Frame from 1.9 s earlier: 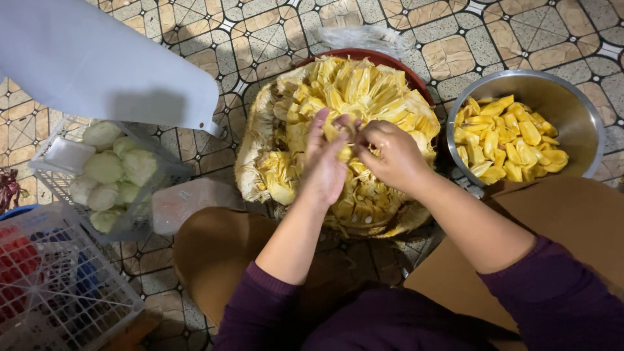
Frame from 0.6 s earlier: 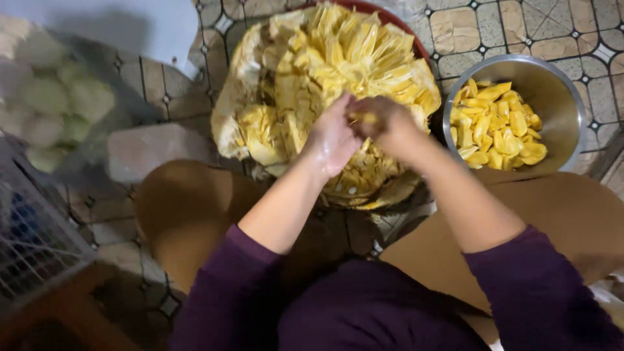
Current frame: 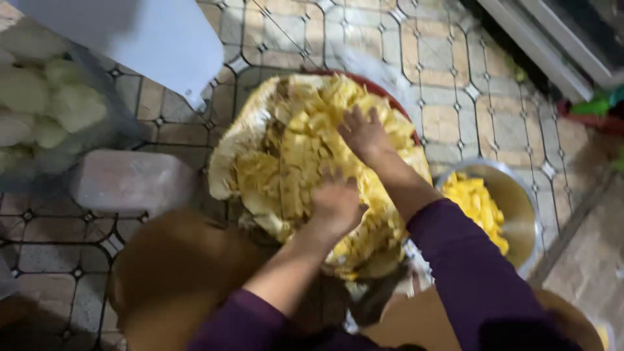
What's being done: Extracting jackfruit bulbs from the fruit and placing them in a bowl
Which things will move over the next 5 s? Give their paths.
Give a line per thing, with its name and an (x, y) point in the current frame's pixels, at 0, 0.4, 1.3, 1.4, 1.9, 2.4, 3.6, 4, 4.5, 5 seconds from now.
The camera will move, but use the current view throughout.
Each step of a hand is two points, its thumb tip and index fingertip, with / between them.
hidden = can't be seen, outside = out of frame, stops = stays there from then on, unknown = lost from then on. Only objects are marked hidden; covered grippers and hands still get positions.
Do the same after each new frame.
yellow jackfruit bulb: hidden hidden hidden hidden (413, 106) (416, 214) (399, 216) (394, 222) (400, 232) (400, 232)
left hand: (360, 193)/(343, 167) (338, 188)/(338, 170) (345, 205)/(338, 177) (344, 205)/(338, 178) (354, 173)/(350, 164) (414, 186)/(401, 187) (407, 240)/(406, 203) (405, 210)/(400, 194) (416, 215)/(403, 214) (429, 222)/(398, 213)
right hand: (349, 136)/(343, 126) (333, 137)/(341, 124) (362, 127)/(363, 125) (366, 123)/(367, 123) (402, 111)/(394, 106) (430, 184)/(417, 183) (412, 221)/(408, 210) (453, 216)/(447, 193) (415, 213)/(411, 206) (412, 226)/(404, 211)

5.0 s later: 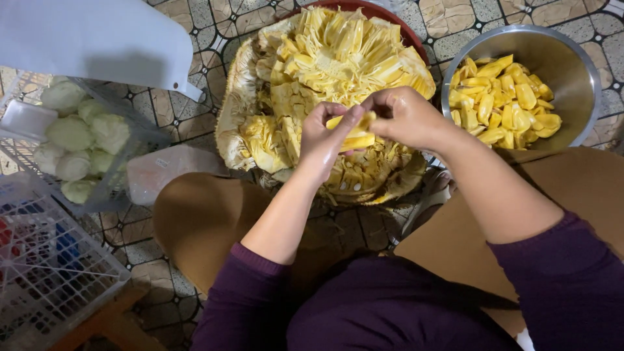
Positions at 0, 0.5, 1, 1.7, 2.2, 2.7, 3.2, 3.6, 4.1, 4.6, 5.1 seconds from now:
yellow jackfruit bulb: (355, 132) (354, 127) (371, 145) (370, 119) (350, 100) (355, 116) (342, 117) (344, 114) (344, 121) (322, 105) (338, 109)
pale jackfruit fiber strip: hidden hidden hidden hidden hidden hidden hidden (371, 93) (383, 88) (370, 85) (359, 87)
left hand: (361, 107)/(348, 114) (343, 96)/(346, 106) (373, 145)/(370, 137) (356, 103)/(360, 101) (350, 109)/(338, 90) (358, 120)/(348, 100) (356, 108)/(335, 99) (363, 114)/(356, 90) (363, 117)/(364, 96) (343, 96)/(339, 92) (365, 104)/(353, 105)
right hand: (370, 123)/(361, 112) (369, 101)/(370, 99) (371, 133)/(363, 119) (418, 122)/(405, 100) (378, 163)/(382, 146) (396, 106)/(393, 82) (369, 138)/(373, 128) (380, 110)/(375, 96) (364, 108)/(367, 102) (374, 101)/(368, 86) (379, 109)/(375, 94)

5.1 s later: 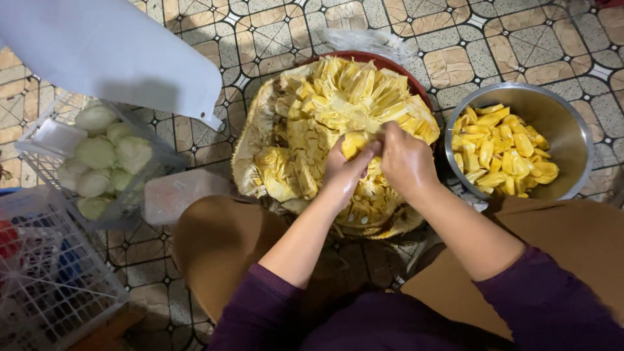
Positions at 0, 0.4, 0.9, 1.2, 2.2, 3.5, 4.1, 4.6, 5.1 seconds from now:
yellow jackfruit bulb: (354, 145) (373, 143) (368, 150) (343, 140) (351, 138) (333, 137) (366, 131) (349, 148) (347, 164)
pale jackfruit fiber strip: (372, 127) (400, 102) (377, 110) (369, 127) (376, 114) hidden hidden hidden hidden
left hand: (380, 142)/(368, 143) (377, 143)/(375, 135) (378, 153)/(375, 149) (369, 139)/(348, 126) (367, 145)/(338, 141) (327, 128)/(342, 109) (352, 135)/(358, 118) (323, 132)/(355, 127) (343, 134)/(358, 138)
right hand: (390, 147)/(387, 134) (407, 113)/(397, 119) (381, 124)/(377, 127) (375, 146)/(376, 148) (386, 114)/(381, 127) (385, 148)/(384, 137) (378, 139)/(379, 120) (362, 162)/(362, 155) (379, 140)/(372, 146)

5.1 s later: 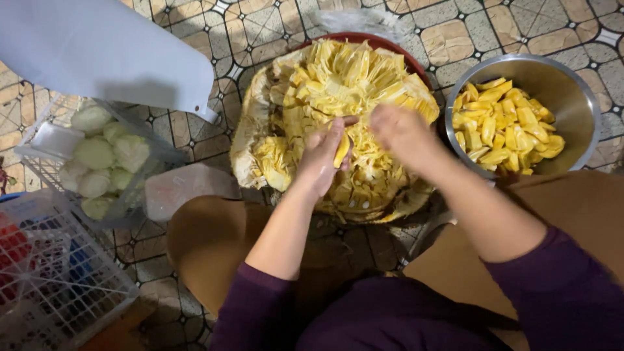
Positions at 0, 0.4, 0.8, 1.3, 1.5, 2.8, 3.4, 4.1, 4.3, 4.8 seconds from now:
yellow jackfruit bulb: (342, 149) (332, 138) (338, 138) (368, 139) (374, 138) (373, 147) (367, 146) (362, 147) (357, 146) (356, 151)
left hand: (336, 118)/(352, 122) (337, 128)/(331, 134) (322, 123)/(345, 126) (371, 139)/(376, 125) (379, 145)/(379, 126) (364, 143)/(374, 135) (360, 141)/(373, 133) (358, 135)/(364, 129) (341, 133)/(361, 131) (341, 133)/(365, 149)
right hand: (374, 123)/(367, 130) (366, 126)/(360, 110) (419, 192)/(422, 192) (405, 195)/(409, 189) (405, 197)/(410, 195) (383, 150)/(378, 149) (377, 155)/(371, 153) (371, 157)/(375, 159) (369, 158)/(376, 160) (412, 132)/(412, 134)

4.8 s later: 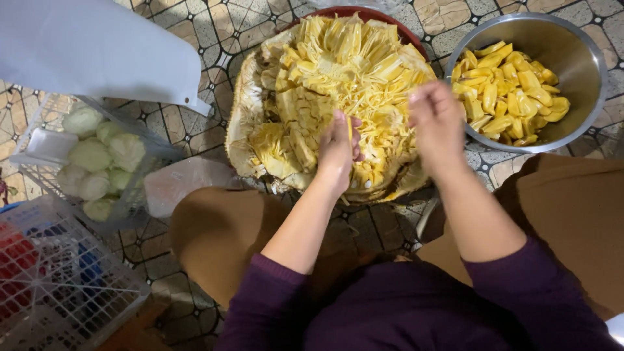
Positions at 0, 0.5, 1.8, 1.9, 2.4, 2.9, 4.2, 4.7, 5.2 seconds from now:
left hand: (332, 111)/(358, 126) (336, 121)/(368, 119) (331, 114)/(332, 110) (328, 112)/(330, 108) (330, 111)/(332, 106) (348, 107)/(351, 110) (340, 119)/(343, 115) (350, 88)/(355, 80) (352, 89)/(351, 80)
right hand: (406, 103)/(406, 104) (362, 127)/(358, 119) (337, 62)/(337, 60) (345, 62)/(343, 62) (349, 71)/(350, 61) (346, 32)/(356, 20) (356, 64)/(364, 67) (359, 68)/(358, 58) (363, 71)/(356, 74)

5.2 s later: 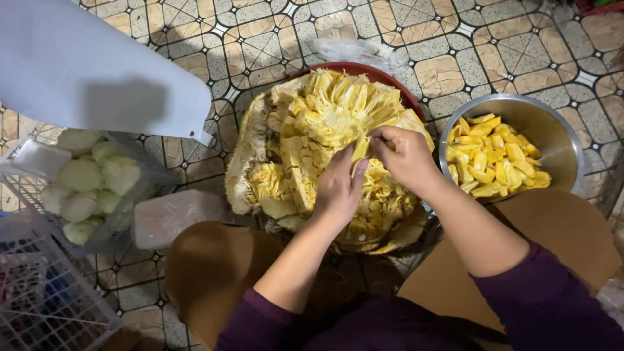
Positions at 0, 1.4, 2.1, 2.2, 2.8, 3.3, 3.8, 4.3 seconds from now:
yellow jackfruit bulb: (360, 151) (353, 160) (344, 163) (344, 162) (346, 173) (295, 167) hidden hidden
left hand: (364, 159)/(363, 147) (368, 168)/(346, 151) (339, 152)/(352, 152) (342, 153)/(350, 152) (333, 150)/(361, 164) (265, 146)/(281, 150) (366, 180)/(352, 145) (372, 173)/(364, 150)
right hand: (373, 139)/(367, 141) (364, 151)/(360, 147) (379, 138)/(372, 137) (371, 143)/(365, 138) (356, 157)/(353, 160) (368, 150)/(363, 151) (351, 160)/(354, 143) (480, 129)/(487, 119)

